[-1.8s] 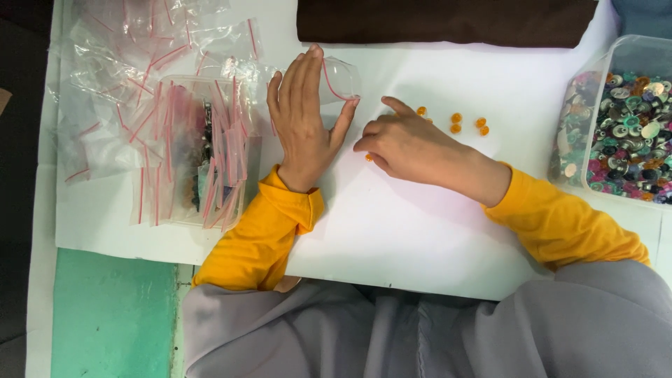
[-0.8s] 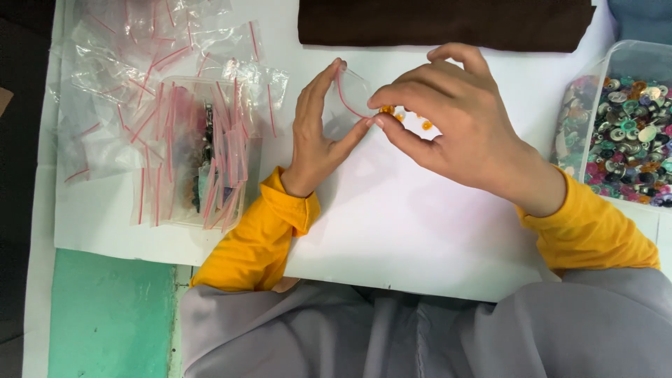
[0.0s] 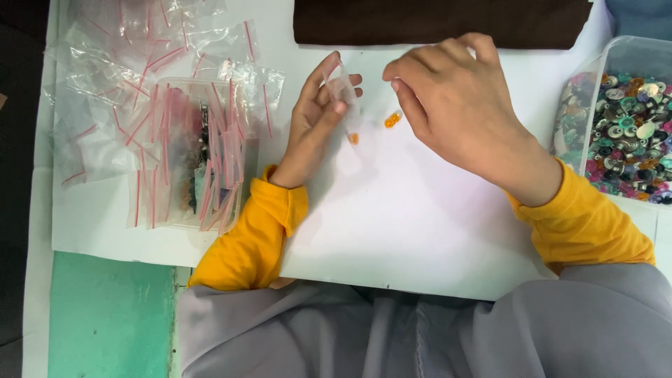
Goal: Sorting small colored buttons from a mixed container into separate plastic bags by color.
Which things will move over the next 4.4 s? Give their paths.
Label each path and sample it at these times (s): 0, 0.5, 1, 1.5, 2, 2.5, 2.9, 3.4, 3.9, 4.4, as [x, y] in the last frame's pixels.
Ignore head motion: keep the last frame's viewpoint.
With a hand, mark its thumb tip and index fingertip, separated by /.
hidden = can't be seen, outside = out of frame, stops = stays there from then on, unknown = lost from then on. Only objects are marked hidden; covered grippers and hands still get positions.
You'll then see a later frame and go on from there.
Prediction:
small clear zip bag with red seal: [348, 110] [353, 127] [358, 137] [353, 124] [354, 128] [357, 134] [350, 129] [369, 127] [411, 141] [393, 124]
pair of orange buttons: [354, 138] [353, 158] hidden hidden hidden hidden hidden hidden hidden hidden
pair of orange buttons: [393, 120] [388, 104] hidden hidden hidden hidden hidden hidden hidden hidden
pair of orange buttons: [423, 119] [423, 119] [423, 119] [413, 94] [402, 66] hidden hidden hidden hidden hidden
pair of orange buttons: hidden hidden hidden hidden hidden hidden [447, 118] [461, 104] hidden hidden
left hand: [343, 105]/[335, 57] [341, 125]/[376, 88] [348, 140]/[384, 113] [320, 95]/[378, 88] [331, 92]/[381, 93] [339, 104]/[380, 118] [330, 94]/[379, 97] [355, 89]/[400, 96] [407, 109]/[440, 129] [377, 84]/[419, 94]
right hand: [400, 77]/[393, 78] [392, 107]/[397, 111] [382, 96]/[362, 89] [443, 117]/[429, 130] [398, 65]/[398, 57] [380, 102]/[366, 96] [451, 118]/[453, 104] [454, 109]/[449, 106] [437, 124]/[419, 116] [474, 151]/[468, 142]

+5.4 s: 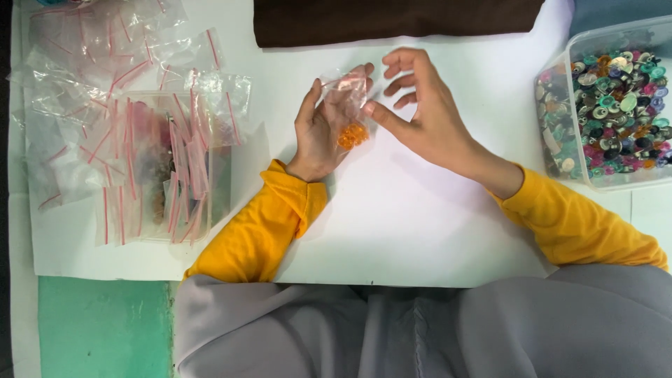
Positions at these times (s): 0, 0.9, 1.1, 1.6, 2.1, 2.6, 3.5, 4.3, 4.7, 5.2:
small clear zip bag with red seal: [348, 108] [365, 76] [370, 75] [382, 68] [394, 91] [387, 83] [370, 82] [377, 81] [373, 75] [370, 85]
left hand: [319, 80]/[365, 68] [366, 104]/[366, 92] [368, 105]/[367, 95] [368, 106]/[371, 88] [376, 118]/[371, 97] [370, 111]/[371, 93] [366, 109]/[363, 97] [369, 109]/[372, 96] [363, 107]/[366, 89] [363, 102]/[367, 97]
right hand: [367, 108]/[385, 66] [385, 106]/[379, 76] [380, 111]/[381, 95] [385, 100]/[392, 94] [384, 107]/[379, 90] [384, 106]/[388, 90] [393, 98]/[385, 80] [384, 105]/[381, 82] [398, 92]/[382, 82] [387, 96]/[387, 100]

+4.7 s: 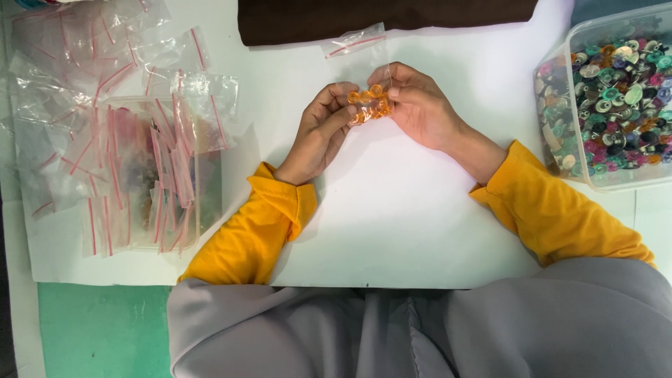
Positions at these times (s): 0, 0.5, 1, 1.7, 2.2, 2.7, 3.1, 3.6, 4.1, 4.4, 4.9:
small clear zip bag with red seal: [362, 76] [360, 87] [367, 90] [376, 91] [373, 91] [366, 86] [369, 99] [372, 88] [379, 91] [385, 81] [385, 84]
left hand: [354, 109]/[356, 90] [353, 105]/[357, 99] [358, 110]/[358, 102] [361, 111]/[362, 107] [354, 107]/[356, 101] [364, 114]/[354, 99] [364, 112]/[363, 106] [370, 118]/[361, 100] [363, 112]/[358, 98] [364, 114]/[358, 99] [366, 119]/[361, 106]
right hand: [389, 92]/[373, 83] [378, 98]/[377, 102] [374, 108]/[373, 97] [378, 100]/[379, 93] [378, 101]/[376, 92] [382, 101]/[378, 86] [380, 98]/[378, 83] [376, 108]/[375, 96] [374, 111]/[373, 93] [376, 108]/[370, 89] [371, 112]/[370, 93]

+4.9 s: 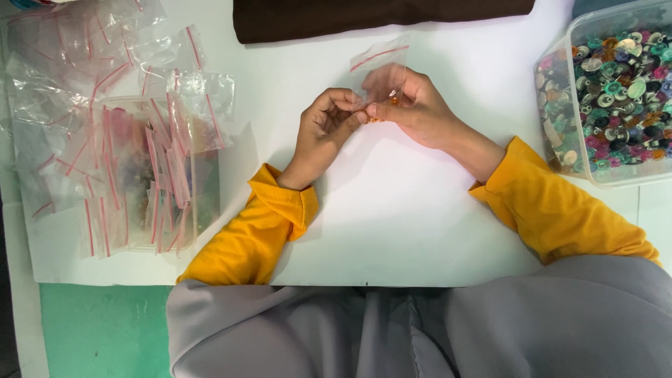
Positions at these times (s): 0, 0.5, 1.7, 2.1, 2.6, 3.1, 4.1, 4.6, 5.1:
small clear zip bag with red seal: [382, 80] [367, 76] [355, 99] [370, 110] [366, 118] [363, 117] [378, 128] [372, 125] [358, 116]
left hand: [364, 116]/[358, 103] [347, 110]/[347, 92] [337, 92]/[335, 95] [350, 106]/[357, 101] [339, 93]/[341, 96] [336, 90]/[336, 97] [360, 106]/[357, 111] [352, 102]/[350, 106] [336, 95]/[335, 102]
right hand: [369, 109]/[367, 90] [380, 93]/[381, 87] [379, 105]/[373, 90] [381, 89]/[380, 81] [378, 94]/[389, 90] [377, 99]/[390, 99] [367, 111]/[372, 103] [375, 97]/[367, 94] [362, 116]/[354, 96]

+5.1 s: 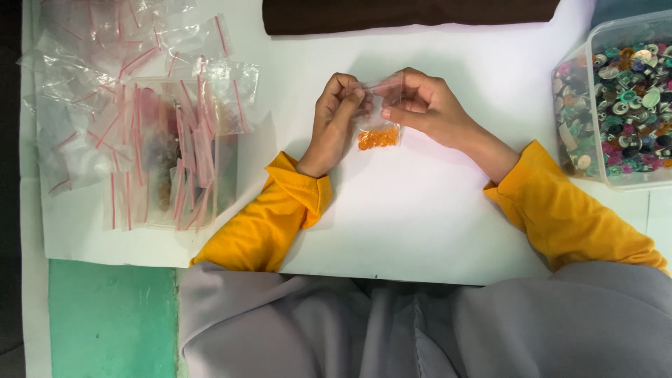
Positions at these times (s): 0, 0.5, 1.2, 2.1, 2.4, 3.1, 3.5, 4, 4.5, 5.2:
small clear zip bag with red seal: [379, 112] [368, 115] [207, 188] [169, 131] [182, 129] [183, 116] stops
left hand: [359, 90]/[357, 97] [360, 96]/[352, 96] [186, 207]/[157, 199] [220, 209]/[191, 172] [224, 209]/[203, 192] [236, 223]/[174, 174] [217, 196]/[201, 173] [298, 162]/[285, 143] [364, 157]/[351, 129] [632, 91]/[660, 55]
right hand: [383, 113]/[375, 93] [375, 127]/[377, 122] [190, 181]/[188, 169] [165, 110]/[143, 106] [206, 98]/[188, 112] [193, 96]/[182, 102] [203, 89]/[186, 100] [306, 123]/[277, 92] [371, 146]/[365, 108] [633, 103]/[639, 84]

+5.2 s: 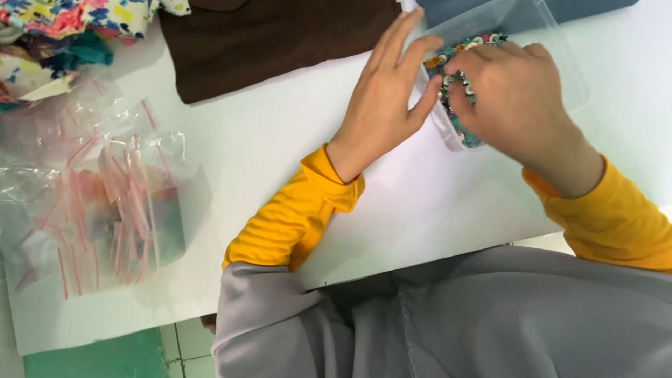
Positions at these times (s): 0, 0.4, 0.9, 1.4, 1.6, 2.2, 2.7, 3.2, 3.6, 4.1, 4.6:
pale silvery button: hidden hidden hidden hidden hidden hidden hidden hidden [460, 29] [392, 74] [345, 106]
pale silvery button: hidden hidden hidden hidden hidden hidden hidden [501, 42] [496, 37] [424, 75] [361, 109]
left hand: [437, 74]/[441, 46] [450, 109]/[461, 69] [438, 63]/[462, 59] [442, 64]/[461, 53] [443, 60]/[463, 51] [454, 61]/[460, 59] [441, 95]/[466, 73] [456, 74]/[459, 71] [457, 36]/[457, 30] [343, 107]/[346, 104] [347, 108]/[343, 101]
right hand: [455, 82]/[454, 68] [482, 119]/[480, 44] [484, 89]/[482, 50] [490, 64]/[487, 46] [495, 56]/[491, 45] [500, 62]/[509, 59] [497, 60]/[503, 54] [496, 52]/[506, 37] [495, 41]/[506, 38] [440, 87]/[445, 83] [363, 110]/[363, 105]

